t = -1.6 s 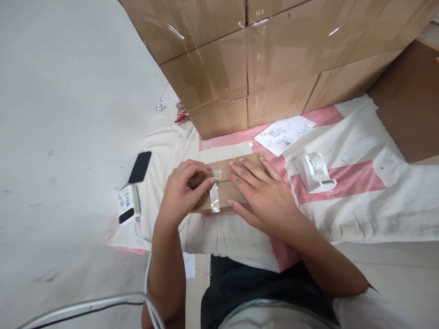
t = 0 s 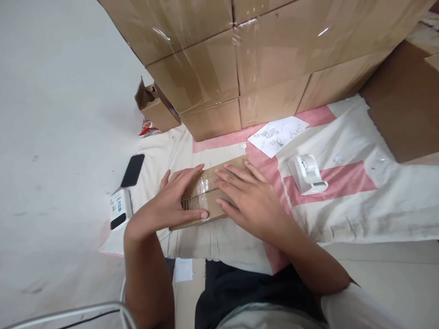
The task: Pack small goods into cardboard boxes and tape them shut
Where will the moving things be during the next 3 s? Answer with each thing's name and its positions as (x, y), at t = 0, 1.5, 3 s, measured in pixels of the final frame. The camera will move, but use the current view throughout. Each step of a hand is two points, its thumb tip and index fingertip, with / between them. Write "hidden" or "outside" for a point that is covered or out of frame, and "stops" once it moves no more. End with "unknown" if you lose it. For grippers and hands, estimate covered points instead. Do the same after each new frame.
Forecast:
cardboard box with torn end: (209, 192) (198, 209) (190, 198)
strip of clear tape: (204, 194) (191, 214) (173, 207)
left hand: (208, 215)/(205, 167) (328, 254)/(323, 249) (323, 247)/(317, 249)
right hand: (220, 196)/(214, 184) (258, 137)/(252, 139) (258, 185)/(264, 188)

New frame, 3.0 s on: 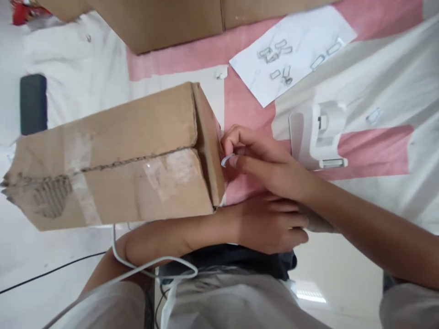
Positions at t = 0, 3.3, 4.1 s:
cardboard box with torn end: (120, 164) outside outside
left hand: (298, 240)/(288, 236) outside (51, 107)/(16, 80)

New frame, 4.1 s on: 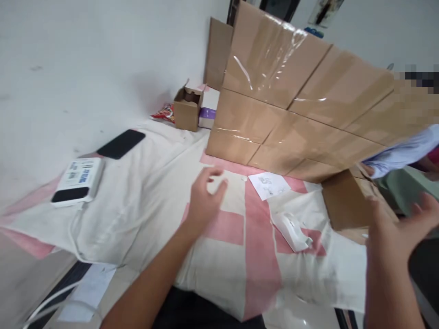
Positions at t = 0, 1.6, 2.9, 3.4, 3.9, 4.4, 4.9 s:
cardboard box with printed flaps: (188, 108) (237, 219) (264, 287) (271, 261) (274, 270) (282, 260) (276, 262)
red snack bag: (164, 114) hidden hidden (418, 286) (277, 267) (273, 265) hidden
left hand: (225, 180)/(224, 173) (207, 168)/(218, 186) unknown

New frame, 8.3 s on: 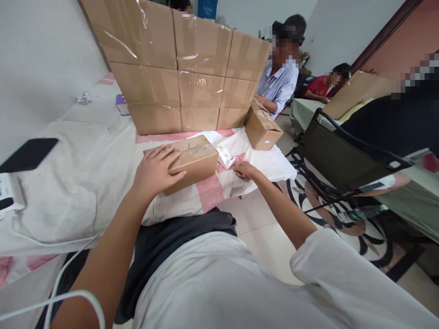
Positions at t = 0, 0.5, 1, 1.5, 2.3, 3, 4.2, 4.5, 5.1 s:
cardboard box with printed flaps: (187, 163) (186, 155) (183, 152) (183, 152) (180, 151) (183, 155) (185, 157) stops
strip of clear tape: (235, 163) (234, 162) (217, 171) (162, 137) (173, 146) (179, 151) (177, 152) (177, 154) (180, 163)
left hand: (183, 171)/(181, 154) (185, 165)/(184, 151) (216, 169)/(221, 170) (157, 134)/(160, 131) (175, 139)/(178, 139) (179, 144)/(182, 145) (174, 141)/(175, 148) (174, 140)/(174, 151) (171, 143)/(170, 146)
right hand: (230, 168)/(236, 172) (235, 159)/(240, 169) (216, 177)/(220, 183) (208, 194)/(210, 198) (185, 160)/(181, 158) (185, 161)/(178, 159) (179, 169)/(175, 158) (184, 171)/(178, 166) (218, 128)/(221, 131)

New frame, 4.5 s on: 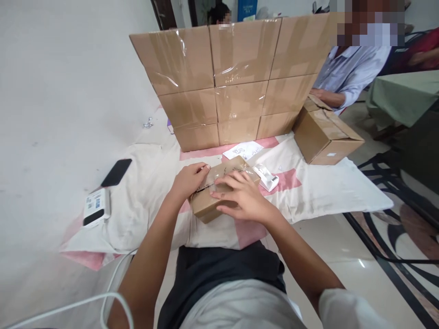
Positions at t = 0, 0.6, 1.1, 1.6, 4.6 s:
cardboard box with printed flaps: (221, 187) (222, 185) (221, 185) (223, 186) (345, 159)
left hand: (209, 166)/(209, 177) (206, 168)/(206, 169) (208, 167)/(207, 171) (207, 167)/(205, 172) (190, 173)/(193, 178)
right hand: (218, 206)/(211, 197) (258, 143)/(262, 146) (253, 153)/(254, 151) (260, 142)/(260, 146) (316, 194)/(337, 204)

